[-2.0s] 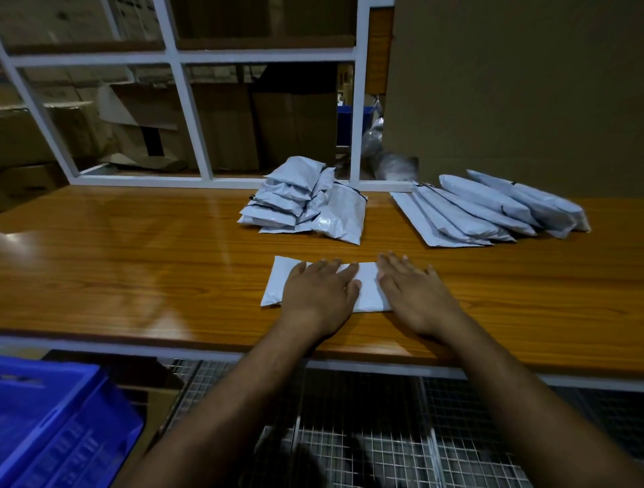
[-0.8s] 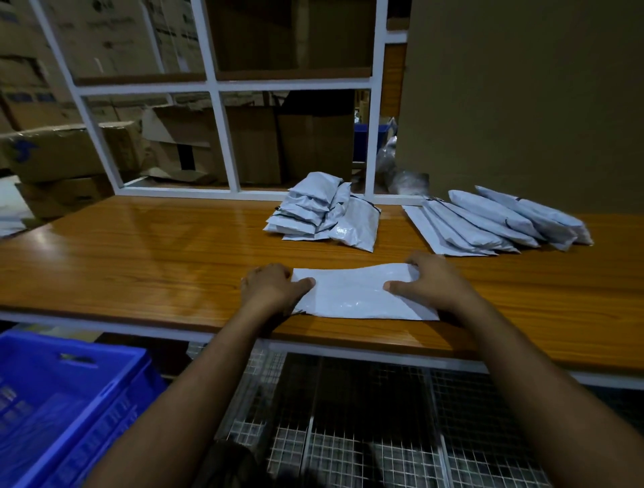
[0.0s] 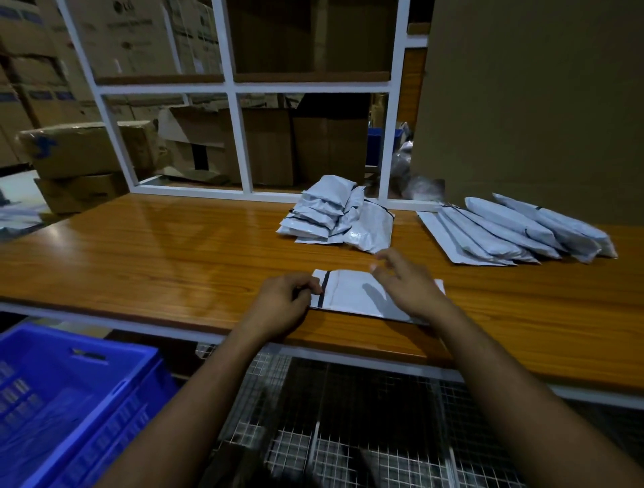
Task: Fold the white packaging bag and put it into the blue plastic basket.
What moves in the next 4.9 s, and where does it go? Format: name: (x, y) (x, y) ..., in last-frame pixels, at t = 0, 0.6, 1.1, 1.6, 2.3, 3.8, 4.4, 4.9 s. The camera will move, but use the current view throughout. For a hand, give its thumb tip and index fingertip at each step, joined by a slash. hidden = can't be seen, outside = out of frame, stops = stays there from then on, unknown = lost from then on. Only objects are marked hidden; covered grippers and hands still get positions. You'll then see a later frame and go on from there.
left hand: (305, 292)/(321, 292) (312, 267)/(319, 259) (322, 283)/(327, 265) (321, 282)/(323, 265) (317, 281)/(319, 265) (367, 289)/(363, 267) (367, 281)/(360, 264) (376, 286)/(372, 267)
right hand: (373, 263)/(372, 257) (339, 290)/(341, 268) (338, 290)/(337, 268) (344, 276)/(343, 268) (339, 283)/(344, 266) (390, 286)/(387, 270) (381, 296)/(380, 270) (410, 309)/(414, 272)

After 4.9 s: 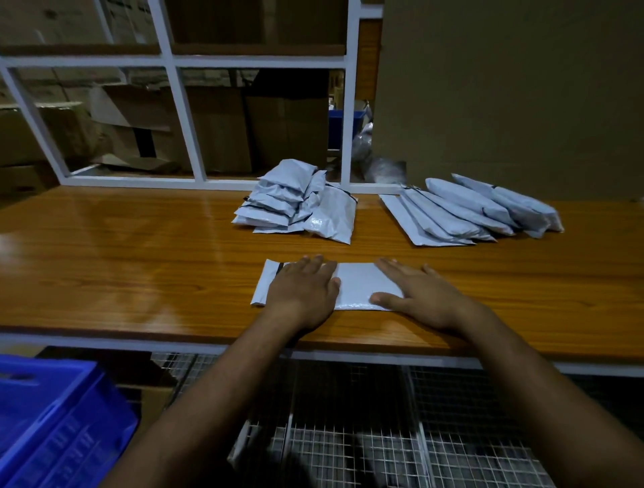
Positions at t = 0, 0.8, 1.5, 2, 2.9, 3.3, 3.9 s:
white packaging bag with black stripe: (345, 286) (343, 284) (341, 286) (323, 281) stops
left hand: (338, 274)/(334, 254) (347, 267)/(335, 250) (343, 271)/(312, 249) (263, 255)/(269, 243) (266, 273)/(272, 253) (266, 274)/(272, 254) (306, 267)/(306, 249)
right hand: (373, 296)/(377, 257) (372, 297)/(377, 258) (368, 296)/(376, 259) (317, 258)/(323, 237) (277, 276)/(281, 255) (281, 278)/(280, 257) (320, 278)/(321, 255)

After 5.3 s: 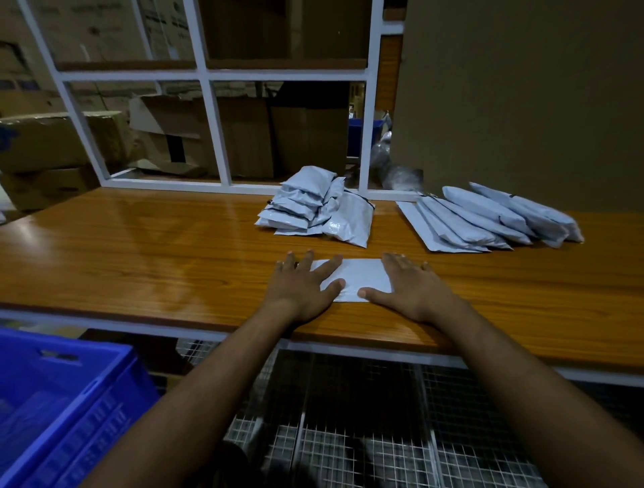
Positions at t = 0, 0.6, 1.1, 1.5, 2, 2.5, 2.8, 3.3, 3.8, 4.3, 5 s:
white packaging bag with black stripe: (352, 280) (301, 321) (11, 389) outside outside outside outside outside outside hidden hidden
white packaging bag with black stripe: (351, 219) (351, 219) (351, 219) (351, 219) (351, 219) (351, 219) (351, 219) (351, 219) (351, 219) (351, 219) (365, 230)
left hand: (343, 279)/(339, 252) (308, 354)/(304, 295) (27, 378)/(66, 340) outside outside outside outside outside (176, 273)/(169, 251) (325, 251)/(322, 225) (327, 259)/(325, 235)
right hand: (359, 289)/(384, 251) (353, 301)/(357, 299) (169, 336)/(163, 321) outside outside/(6, 454) outside/(5, 456) outside/(6, 458) (5, 418)/(13, 380) (230, 283)/(235, 253) (379, 261)/(389, 237) (343, 274)/(346, 261)

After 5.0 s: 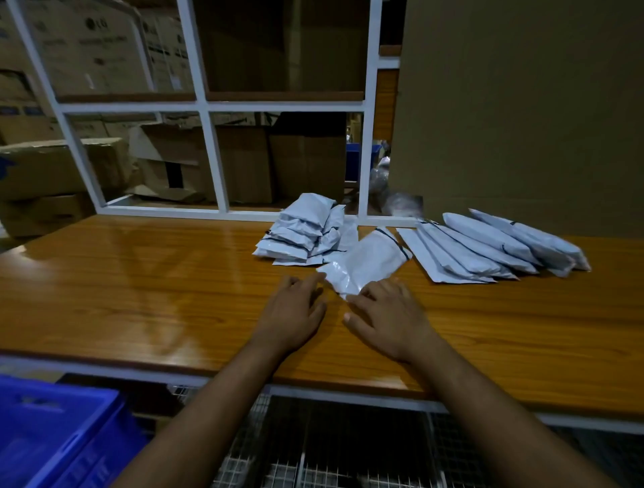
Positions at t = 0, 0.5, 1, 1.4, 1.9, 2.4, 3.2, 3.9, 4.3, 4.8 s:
white packaging bag with black stripe: (366, 262) (391, 307) (385, 304) (386, 304) (382, 306) (383, 308) (382, 307) (382, 308) (379, 309) (387, 309)
left hand: (328, 294)/(326, 268) (320, 325)/(319, 302) (296, 300)/(302, 284) (327, 294)/(329, 280) (327, 299)/(324, 280) (344, 301)/(341, 280) (363, 294)/(361, 278) (367, 299)/(361, 284) (376, 297)/(374, 283) (375, 292)/(371, 277)
right hand: (346, 311)/(348, 295) (354, 296)/(353, 276) (332, 305)/(338, 284) (334, 304)/(340, 282) (361, 296)/(364, 279) (361, 300)/(367, 280) (374, 304)/(379, 281) (385, 304)/(395, 283) (422, 288)/(414, 282) (424, 303)/(426, 282)

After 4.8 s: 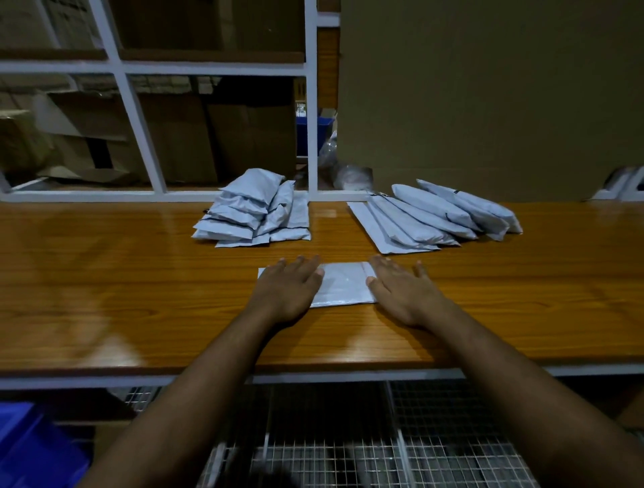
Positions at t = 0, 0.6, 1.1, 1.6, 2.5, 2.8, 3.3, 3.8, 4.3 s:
white packaging bag with black stripe: (337, 284) (326, 285) (318, 286) (329, 284) (321, 288) (319, 265) (308, 286) stops
left hand: (321, 267)/(318, 252) (307, 277)/(310, 262) (289, 277)/(286, 260) (278, 275)/(277, 253) (264, 277)/(250, 270) (249, 272)/(235, 248) (228, 272)/(243, 255) (260, 285)/(259, 264) (265, 281)/(258, 263)
right hand: (370, 275)/(373, 254) (344, 275)/(344, 257) (332, 267)/(334, 245) (303, 282)/(300, 259) (362, 273)/(387, 275) (365, 253)/(373, 234) (387, 258)/(367, 254) (273, 282)/(274, 263) (288, 277)/(295, 260)

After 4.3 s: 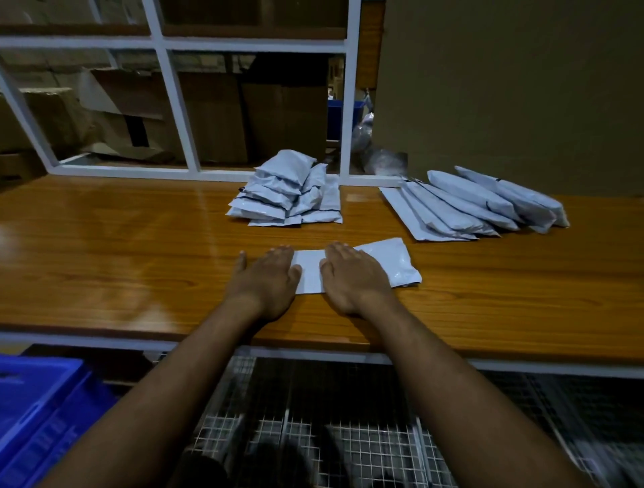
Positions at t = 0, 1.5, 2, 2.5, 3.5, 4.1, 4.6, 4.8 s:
white packaging bag with black stripe: (340, 269) (347, 313) (353, 278) (339, 294) (220, 365) outside outside outside
left hand: (299, 260)/(291, 242) (281, 358)/(287, 291) (264, 255)/(268, 267) (295, 280)/(297, 260) (193, 366)/(220, 334) outside outside outside
right hand: (322, 258)/(328, 242) (399, 351)/(382, 279) (413, 271)/(413, 248) (370, 281)/(371, 258) (284, 299)/(280, 295) outside outside outside

